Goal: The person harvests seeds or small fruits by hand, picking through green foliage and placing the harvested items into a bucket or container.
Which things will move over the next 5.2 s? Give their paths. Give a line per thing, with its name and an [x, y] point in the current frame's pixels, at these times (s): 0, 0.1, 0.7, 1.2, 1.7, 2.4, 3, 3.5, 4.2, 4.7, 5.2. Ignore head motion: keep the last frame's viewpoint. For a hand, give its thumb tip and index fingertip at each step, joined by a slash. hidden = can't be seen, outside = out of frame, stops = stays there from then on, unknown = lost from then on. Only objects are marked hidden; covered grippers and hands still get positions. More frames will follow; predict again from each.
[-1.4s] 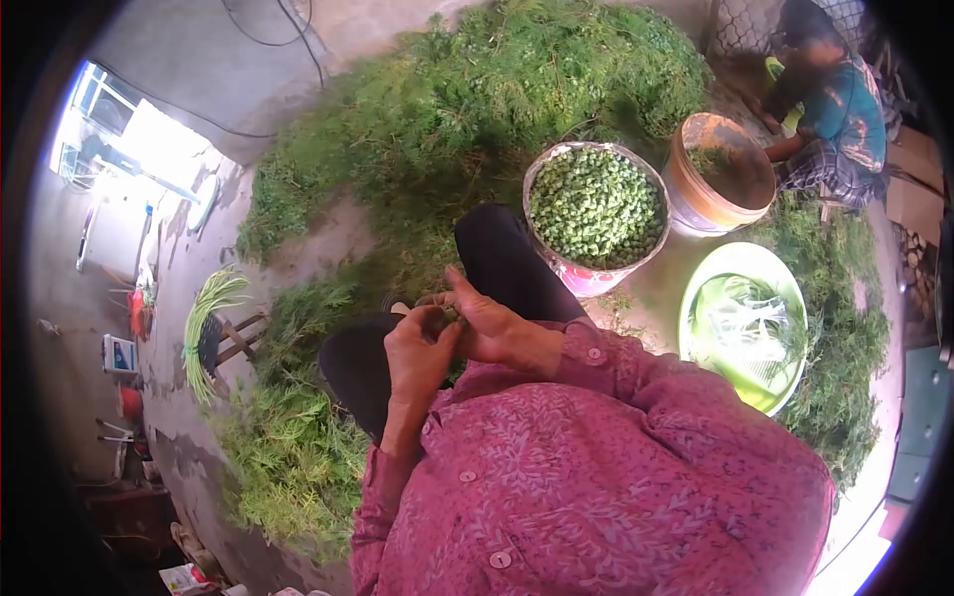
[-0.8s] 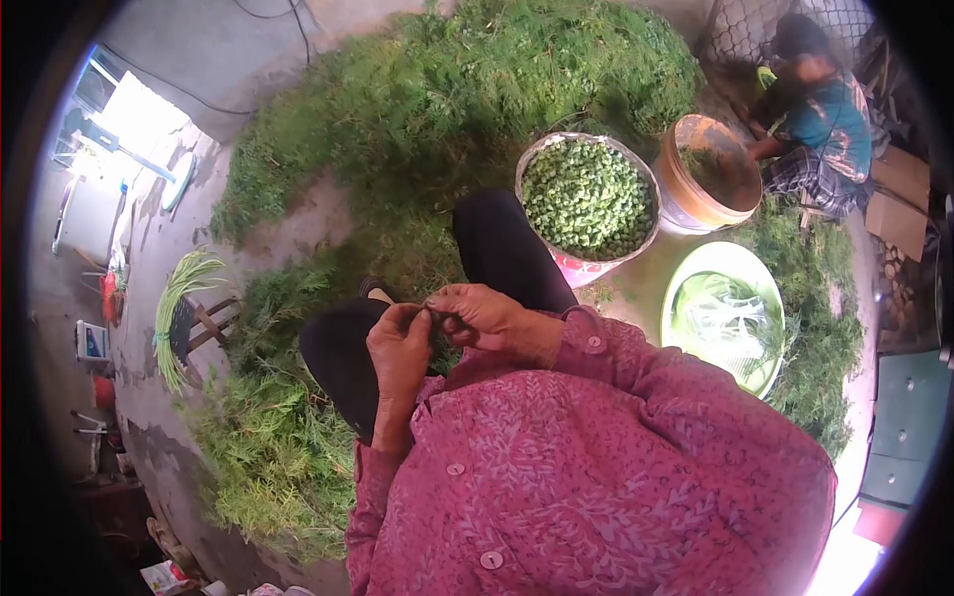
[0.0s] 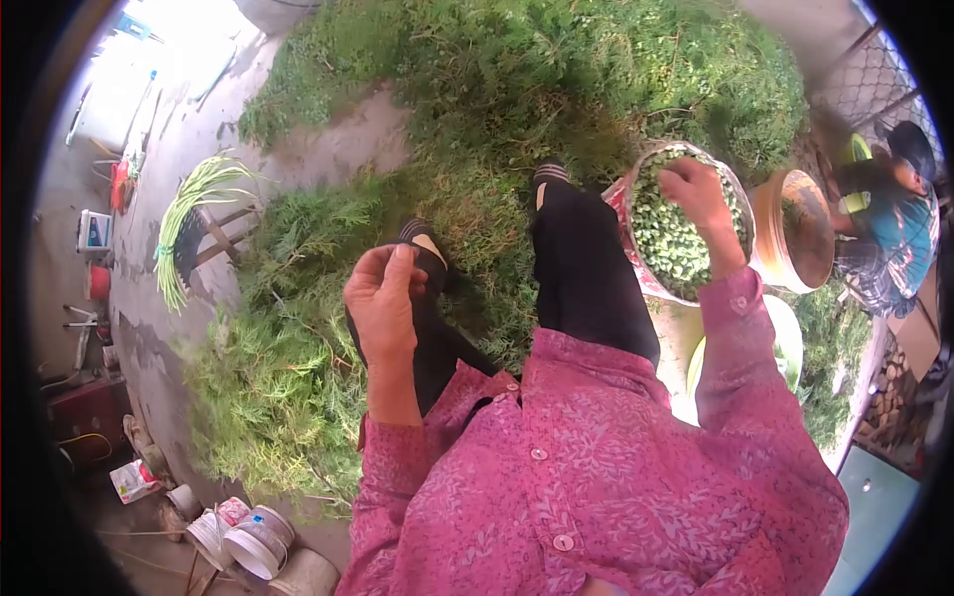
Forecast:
small green cypress sprig: hidden hidden hidden hidden hidden hidden hidden hidden [494, 167] [481, 170] [444, 177]
left hand: [402, 249]/[410, 251] [401, 219]/[406, 221] [430, 184]/[424, 173] [446, 177]/[439, 171] [453, 179]/[447, 171] [450, 183]/[445, 177] [450, 182]/[445, 179] [455, 183]/[450, 177] [456, 184]/[453, 178] [457, 180]/[453, 175] [449, 189]/[418, 177]
right hand: [662, 177]/[661, 178] [593, 163]/[594, 161] [456, 239]/[455, 239] [464, 232]/[460, 232] [469, 231]/[468, 234] [510, 196]/[509, 192] [478, 203]/[476, 200] [471, 235]/[470, 236] [493, 178]/[500, 171] [474, 195]/[483, 200] [438, 174]/[445, 176]

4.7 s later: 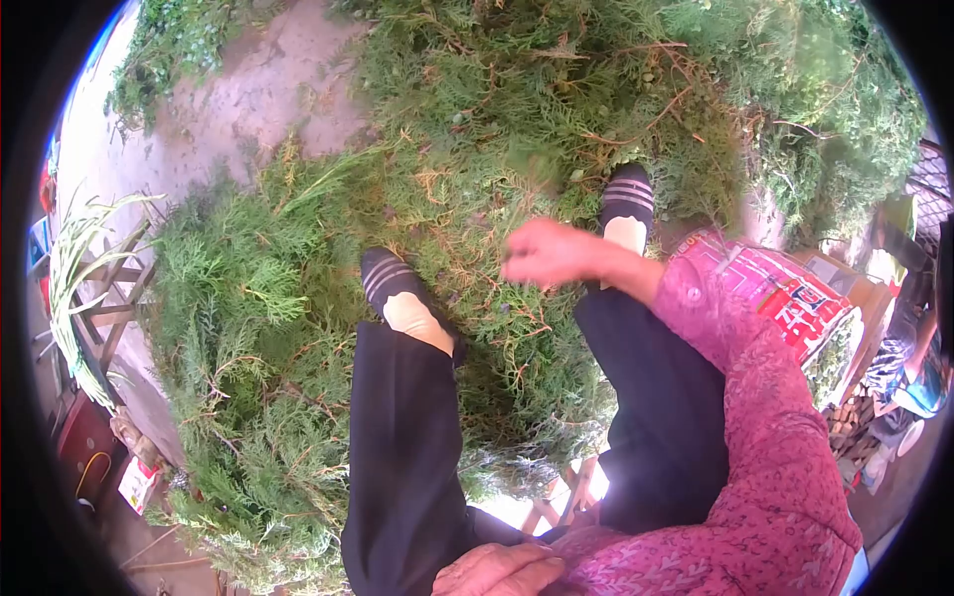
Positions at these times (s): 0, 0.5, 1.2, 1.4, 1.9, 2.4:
small green cypress sprig: [525, 206] [521, 519] [546, 527] [556, 520] stops
left hand: [577, 593]/[563, 567] [541, 555]/[436, 480] [538, 556]/[538, 547] [540, 557]/[541, 548] stops
right hand: [511, 276]/[524, 275] [520, 553]/[527, 522] [480, 247]/[466, 244] [485, 219]/[482, 203] [506, 209]/[499, 202] [509, 224]/[507, 213]

